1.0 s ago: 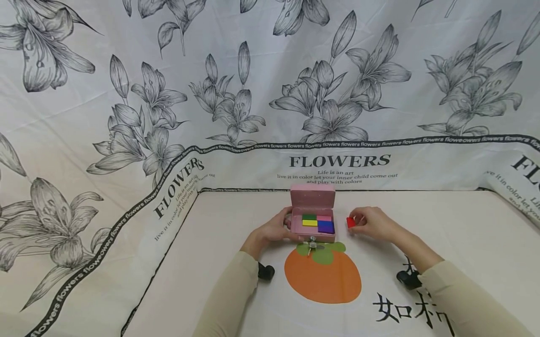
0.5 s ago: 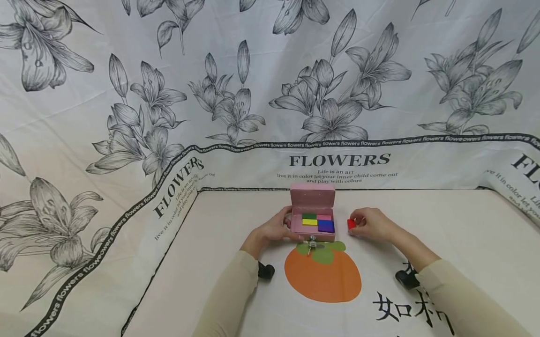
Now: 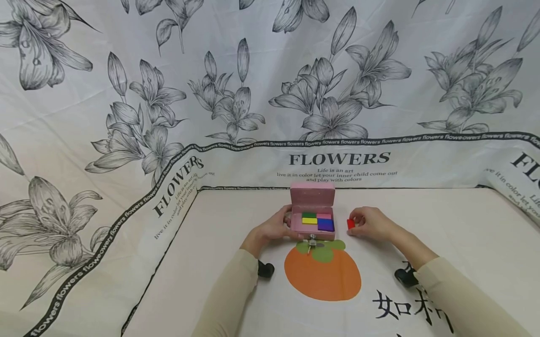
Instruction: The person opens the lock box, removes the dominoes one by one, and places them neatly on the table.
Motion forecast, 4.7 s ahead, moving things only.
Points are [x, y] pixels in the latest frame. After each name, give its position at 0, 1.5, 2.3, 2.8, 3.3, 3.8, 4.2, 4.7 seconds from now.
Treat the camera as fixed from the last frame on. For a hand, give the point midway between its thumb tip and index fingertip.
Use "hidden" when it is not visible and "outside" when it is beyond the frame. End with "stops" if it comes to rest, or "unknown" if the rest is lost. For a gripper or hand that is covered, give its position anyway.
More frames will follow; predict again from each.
right hand: [356, 227] [339, 221] [326, 222] [322, 222] stops

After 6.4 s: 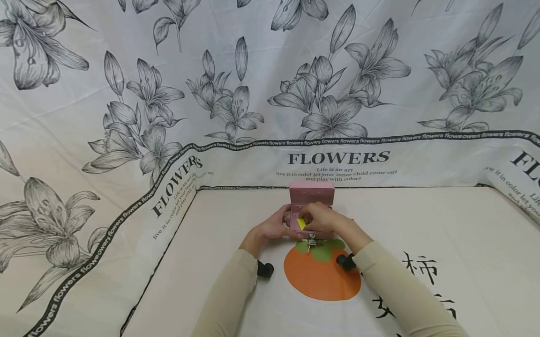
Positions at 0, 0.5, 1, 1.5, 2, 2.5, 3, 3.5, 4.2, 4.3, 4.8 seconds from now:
yellow domino: [301, 223] [301, 223] [301, 222] [301, 220] [303, 219] [310, 217] [319, 216] [325, 214] [335, 215] [336, 215] [344, 216]
right hand: [310, 225] [308, 227] [307, 226] [308, 224] [311, 223] [316, 219] [323, 216] [331, 216] [340, 217] [342, 217] [349, 220]

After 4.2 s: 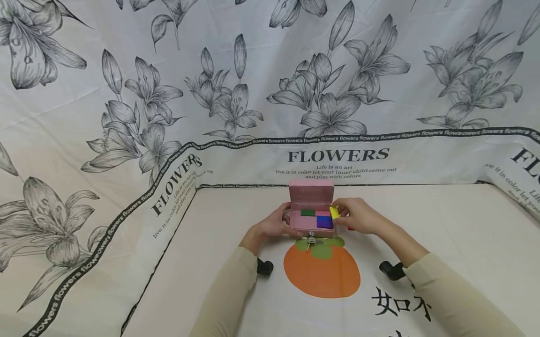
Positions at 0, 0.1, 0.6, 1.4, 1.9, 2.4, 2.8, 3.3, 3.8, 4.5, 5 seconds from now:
yellow domino: [334, 213] [336, 213] [344, 214] [361, 221] stops
right hand: [339, 215] [341, 215] [349, 218] [365, 222] [366, 223] [365, 224] [365, 224] [366, 223] [360, 218] [336, 218] [323, 218]

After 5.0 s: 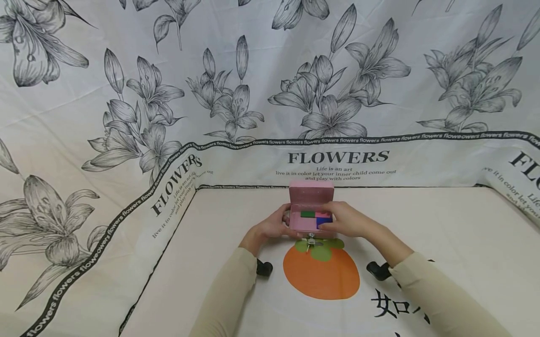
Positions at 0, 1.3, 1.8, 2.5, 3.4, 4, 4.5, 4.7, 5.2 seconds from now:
right hand: [323, 219] [313, 217] [313, 217] [312, 220] [312, 221] [309, 222] stops

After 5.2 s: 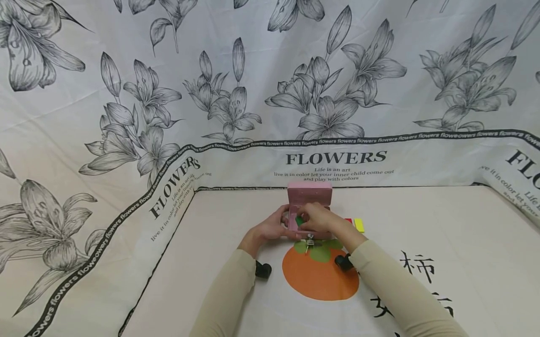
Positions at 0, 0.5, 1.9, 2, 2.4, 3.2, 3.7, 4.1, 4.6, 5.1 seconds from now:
green domino: [300, 221] [300, 220] [312, 219] [314, 219] [319, 219] [327, 217] [338, 216] [349, 217] [359, 219] [368, 221]
right hand: [306, 222] [306, 222] [318, 222] [319, 222] [325, 220] [332, 218] [344, 218] [354, 219] [365, 222] [373, 224]

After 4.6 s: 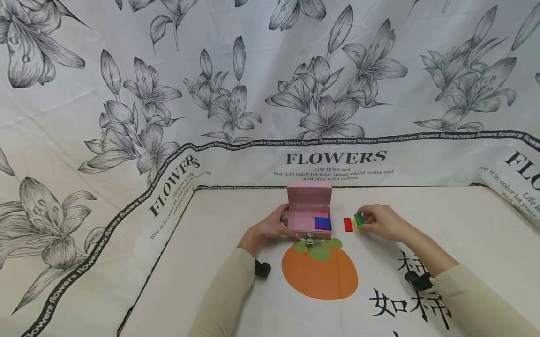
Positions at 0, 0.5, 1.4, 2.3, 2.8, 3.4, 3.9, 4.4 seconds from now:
green domino: [359, 219] [368, 221] stops
right hand: [364, 222] [372, 224] [374, 225] [376, 225] [378, 223] [363, 223] [342, 219] [327, 220]

